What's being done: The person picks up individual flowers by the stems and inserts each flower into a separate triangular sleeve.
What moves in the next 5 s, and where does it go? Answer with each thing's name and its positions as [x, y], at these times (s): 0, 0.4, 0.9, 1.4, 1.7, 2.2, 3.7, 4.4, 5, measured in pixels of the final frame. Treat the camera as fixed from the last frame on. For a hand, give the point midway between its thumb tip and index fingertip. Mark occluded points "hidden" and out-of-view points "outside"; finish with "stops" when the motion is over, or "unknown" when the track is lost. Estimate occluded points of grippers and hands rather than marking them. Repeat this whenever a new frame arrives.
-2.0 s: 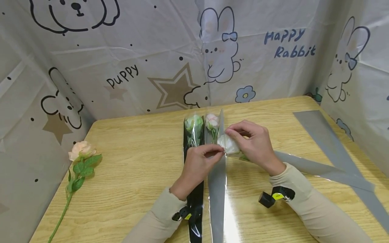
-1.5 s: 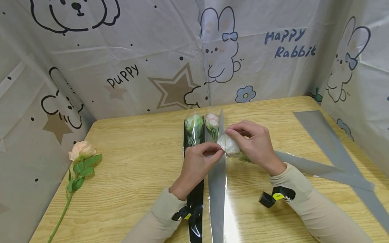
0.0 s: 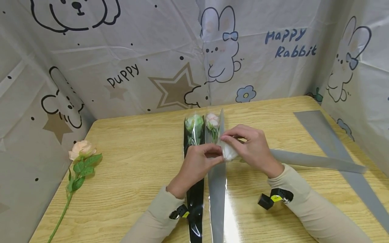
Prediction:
white rose: [229, 151] [230, 146] [231, 144] [236, 138] [235, 140] [235, 148] [236, 157] [235, 151] [235, 148]
gray triangular flower sleeve: [292, 159] [294, 161] [296, 162] [300, 161] [299, 161] [296, 162] [296, 160] stops
left hand: [219, 154] [221, 150] [223, 151] [219, 145] [222, 146] [224, 149] [229, 158] [223, 157] [220, 153]
right hand: [218, 138] [220, 134] [223, 131] [231, 123] [228, 126] [220, 134] [219, 137] [221, 134] [224, 131]

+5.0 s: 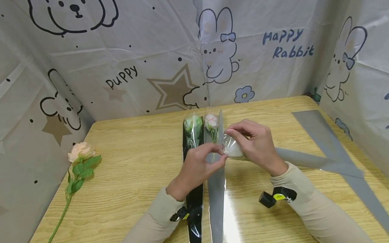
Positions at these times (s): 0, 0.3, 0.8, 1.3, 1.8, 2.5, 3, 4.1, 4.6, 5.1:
white rose: [233, 148] [235, 148] [235, 156] [234, 157] [234, 157] [236, 158] [239, 153] [238, 156] [237, 160] [239, 159]
right hand: [222, 132] [223, 131] [217, 139] [216, 140] [217, 140] [218, 139] [222, 134] [219, 136] [215, 141] [219, 137]

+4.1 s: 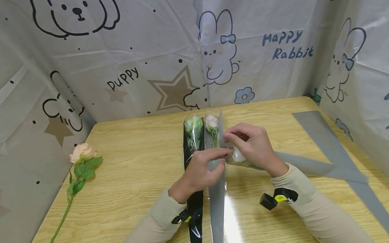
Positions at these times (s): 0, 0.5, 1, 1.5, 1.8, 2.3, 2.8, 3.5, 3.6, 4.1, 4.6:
white rose: [238, 156] [237, 161] [239, 159] [241, 154] [241, 148] [241, 145] [222, 137] [205, 108] [194, 99] [148, 93] [162, 116]
gray triangular flower sleeve: [296, 163] [295, 164] [295, 160] [298, 159] [299, 157] [300, 157] [261, 157] [225, 165] [217, 161] [165, 149] [169, 161]
left hand: [222, 154] [223, 158] [223, 159] [223, 156] [217, 152] [210, 146] [224, 146] [209, 130] [198, 124] [152, 110] [158, 126]
right hand: [220, 136] [216, 141] [219, 138] [224, 133] [228, 129] [229, 126] [211, 113] [219, 72] [225, 78] [233, 115] [235, 128]

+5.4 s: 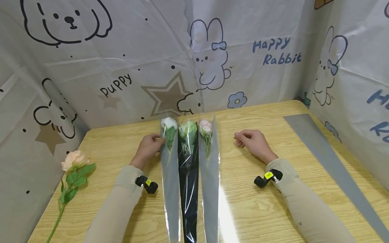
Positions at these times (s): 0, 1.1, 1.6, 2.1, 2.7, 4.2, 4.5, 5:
gray triangular flower sleeve: [171, 172] [159, 176] stops
gray triangular flower sleeve: [325, 155] [325, 155] [325, 155] [325, 155] [317, 148] [286, 156] [266, 152] [243, 154]
left hand: [161, 137] [151, 136] [147, 137] [149, 139] [151, 140] [150, 136] [155, 133] [175, 134]
right hand: [229, 135] [230, 136] [244, 128] [277, 118] [293, 123] [257, 120] [243, 123] [220, 135]

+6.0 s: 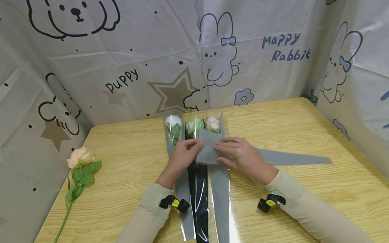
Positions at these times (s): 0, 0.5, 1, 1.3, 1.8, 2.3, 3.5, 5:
gray triangular flower sleeve: [258, 156] [260, 159] [261, 160] [261, 161] [263, 163] [265, 166] [265, 164] [261, 162]
left hand: [199, 143] [207, 149] [209, 151] [209, 152] [209, 152] [208, 154] [205, 151] [210, 157]

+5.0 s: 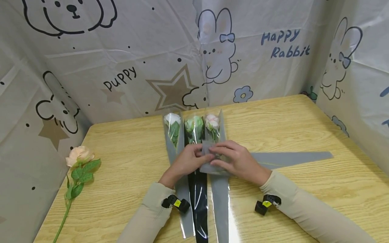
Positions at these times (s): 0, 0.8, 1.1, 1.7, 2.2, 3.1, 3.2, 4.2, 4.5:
peach rose with leafy stem: [78, 173] [78, 173] [78, 173] [78, 173] [78, 173] [78, 173] [78, 173] [86, 171] [87, 171]
left hand: [209, 155] [206, 151] [205, 151] [203, 150] [188, 141] [102, 135] [93, 137] [83, 157] [79, 159]

